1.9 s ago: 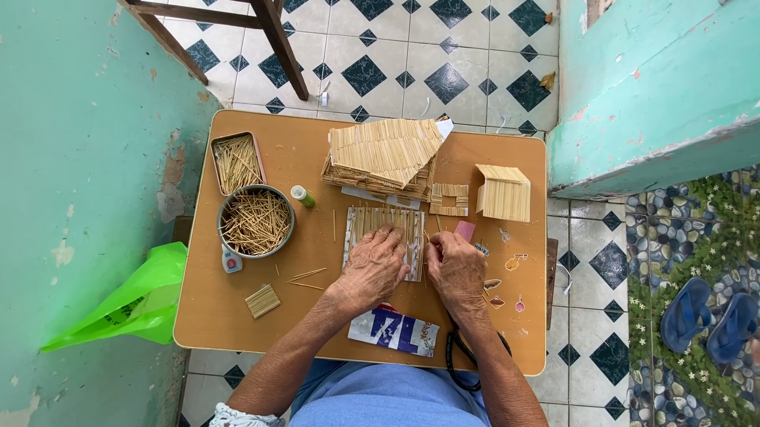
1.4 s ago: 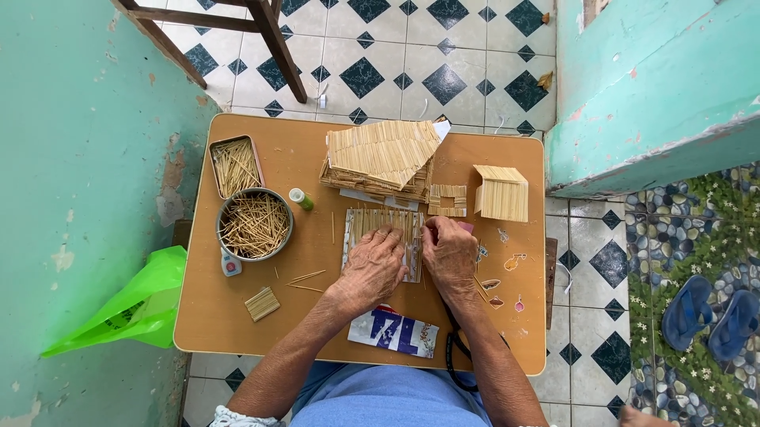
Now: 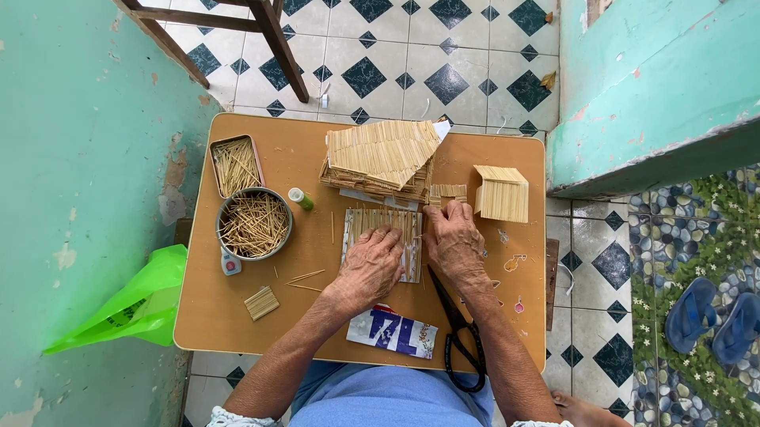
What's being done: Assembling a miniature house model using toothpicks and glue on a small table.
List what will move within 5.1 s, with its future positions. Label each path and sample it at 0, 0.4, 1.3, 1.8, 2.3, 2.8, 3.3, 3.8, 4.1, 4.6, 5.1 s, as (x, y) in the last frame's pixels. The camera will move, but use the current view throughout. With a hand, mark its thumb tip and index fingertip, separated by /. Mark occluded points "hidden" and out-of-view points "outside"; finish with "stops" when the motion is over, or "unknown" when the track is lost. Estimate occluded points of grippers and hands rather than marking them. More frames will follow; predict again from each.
right hand: (429, 236)/(429, 211) (429, 232)/(426, 213) (426, 232)/(420, 221) (425, 230)/(422, 222) (443, 220)/(442, 217) (433, 227)/(431, 219) (430, 228)/(430, 216) (435, 223)/(432, 224) (435, 226)/(430, 226) (435, 229)/(430, 224) (431, 240)/(438, 233)

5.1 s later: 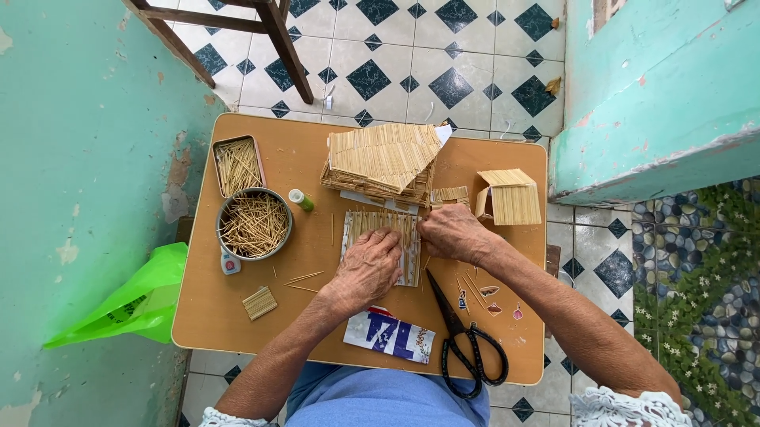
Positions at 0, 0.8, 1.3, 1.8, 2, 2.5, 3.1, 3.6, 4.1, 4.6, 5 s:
black scissors: (456, 330) (456, 330) (456, 330) (456, 330) (456, 330) (456, 330) (456, 330) (451, 333) (453, 326) (463, 326) (522, 322)
toothpick: hidden (436, 218) (416, 238) (433, 242) (369, 303) (371, 287) (367, 300) stops
left hand: (400, 271)/(397, 249) (400, 270)/(396, 249) (420, 239)/(420, 236) (374, 232)/(376, 230) (354, 249)/(357, 242) (334, 262)/(338, 258) (342, 310)/(340, 314) (343, 320)/(343, 320) (344, 308)/(345, 306) (333, 291)/(334, 286) (335, 288)/(337, 289)
right hand: (431, 244)/(439, 237) (447, 253)/(456, 237) (417, 247)/(424, 254) (432, 242)/(434, 244) (388, 301)/(390, 301) (380, 300)/(388, 303) (380, 320)/(390, 308) (438, 293)/(447, 285) (440, 294)/(451, 292) (457, 291)/(465, 293) (523, 277)/(530, 282)

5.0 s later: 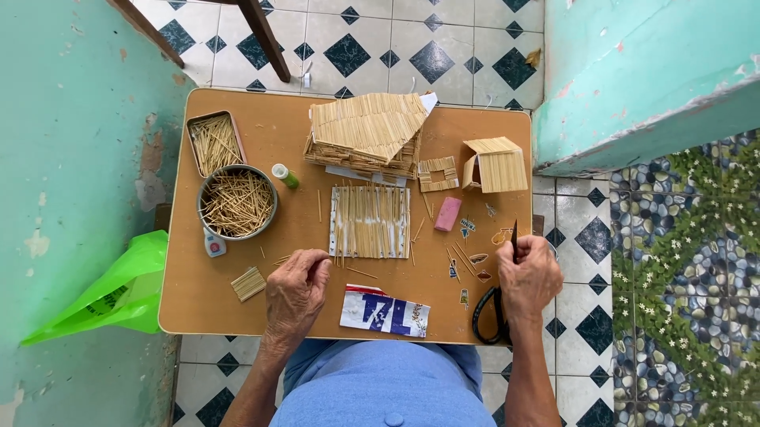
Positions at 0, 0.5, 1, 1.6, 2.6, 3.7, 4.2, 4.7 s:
black scissors: (512, 285) (502, 277) stops
toothpick: (464, 257) (464, 257) (464, 257) (460, 249) (455, 269) (404, 300) (397, 279) (396, 259)
left hand: (326, 261)/(328, 262) (323, 262)/(325, 262) (320, 257)/(322, 258) (319, 256)/(321, 257) (452, 272)/(450, 259) (399, 303)/(399, 304) (378, 281)/(377, 275) (378, 258)/(384, 237)
right hand: (511, 243)/(518, 248) (497, 240)/(504, 240) (472, 261)/(475, 264) (474, 261)/(480, 261) (464, 265)/(472, 271) (406, 308)/(411, 308) (411, 295)/(414, 306) (405, 273)/(408, 282)

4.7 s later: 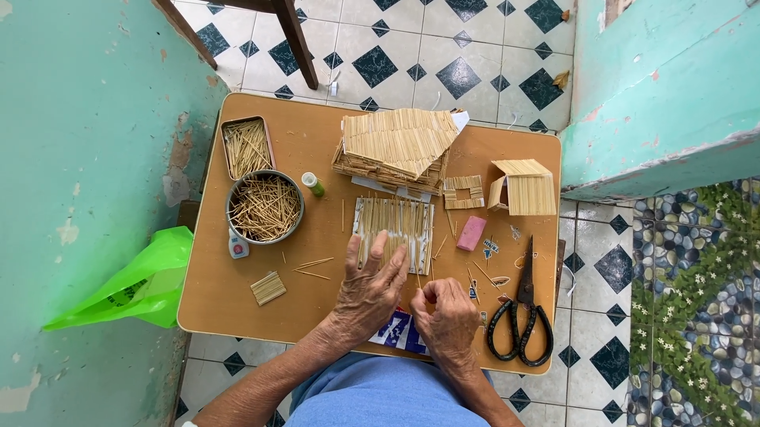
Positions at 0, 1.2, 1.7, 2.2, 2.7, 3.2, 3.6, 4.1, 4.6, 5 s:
toothpick: (418, 276) (415, 260) (416, 257) (416, 257) (416, 257) hidden hidden hidden hidden hidden
toothpick: (483, 275) (483, 275) (483, 275) (482, 269) (479, 265) (479, 261) (434, 290) (421, 289) (415, 272) (416, 264)
left hand: (400, 273)/(407, 253) (398, 271)/(412, 255) (390, 271)/(412, 253) (394, 270)/(409, 255) (395, 270)/(404, 264) (429, 278)/(431, 259) (432, 285)/(430, 286) (395, 257)/(408, 244) (400, 273)/(404, 261) (397, 267)/(403, 263)
right hand: (425, 291)/(428, 300) (411, 276)/(419, 285) (463, 279)/(469, 278) (482, 263)/(488, 265) (479, 267)/(488, 268) (484, 267)/(487, 259) (442, 296)/(450, 296) (427, 305)/(434, 314) (419, 288)/(425, 298) (416, 281)/(424, 291)

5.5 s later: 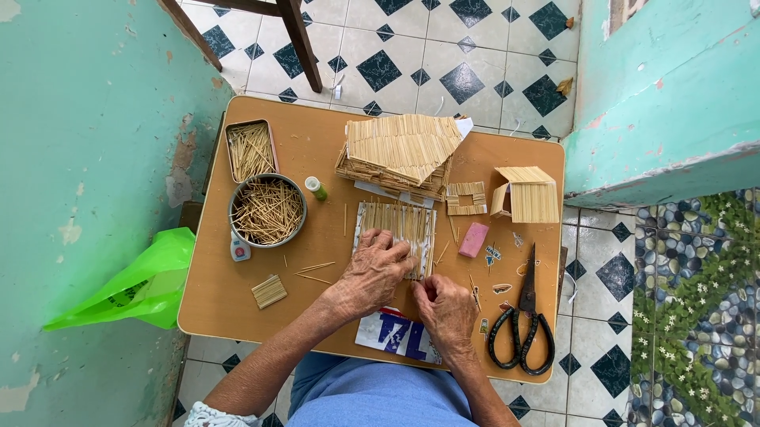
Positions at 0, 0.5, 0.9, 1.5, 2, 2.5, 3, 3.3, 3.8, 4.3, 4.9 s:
toothpick: (452, 230) (452, 230) (452, 230) (452, 230) (452, 230) (452, 230) (454, 224) (454, 224) (453, 224) (457, 232) (430, 289)
left hand: (396, 272)/(413, 261) (399, 272)/(415, 256) (398, 271)/(412, 257) (401, 273)/(414, 258) (390, 265)/(412, 254) (355, 265)/(377, 250) (307, 251)/(324, 236) (310, 254)/(323, 243) (316, 254)/(328, 244) (390, 283)/(396, 264) (431, 279)/(430, 285)
right hand: (416, 283)/(425, 293) (416, 284)/(426, 290) (414, 285)/(427, 286) (413, 285)/(426, 289) (457, 270)/(461, 272) (457, 230)/(464, 230) (459, 232)/(465, 235) (457, 230)/(466, 232) (456, 232)/(467, 223) (468, 240)/(471, 244) (433, 290)/(439, 292)

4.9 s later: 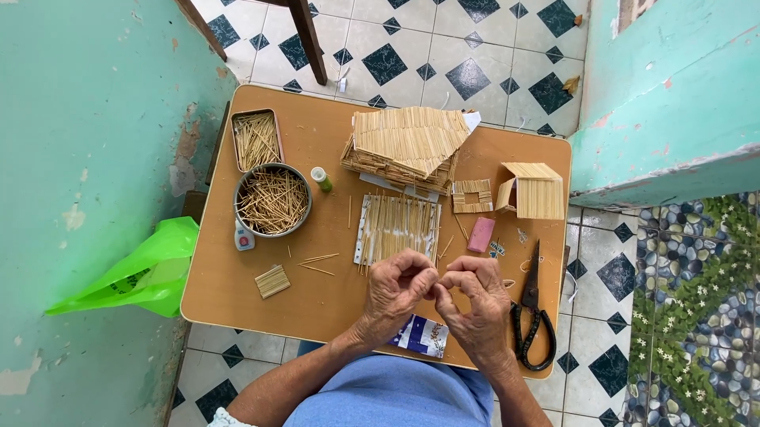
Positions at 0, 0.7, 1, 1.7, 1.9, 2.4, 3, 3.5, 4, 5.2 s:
toothpick: (436, 281) (427, 286) (423, 284) (427, 281) (422, 295) (405, 242) (391, 204) stops
left hand: (436, 272)/(434, 278) (385, 260)/(389, 255) (379, 265)/(381, 258) (378, 265)/(379, 257) (405, 280)/(415, 266) (406, 246)/(407, 238) (354, 220)/(360, 211) (354, 219)/(360, 213) (356, 221)/(360, 218) (355, 222)/(360, 220)
right hand: (437, 283)/(443, 285) (433, 300)/(435, 309) (427, 299)/(429, 308) (433, 293)/(434, 301) (437, 303)/(439, 311) (414, 243)/(414, 244) (392, 192)/(401, 199) stops

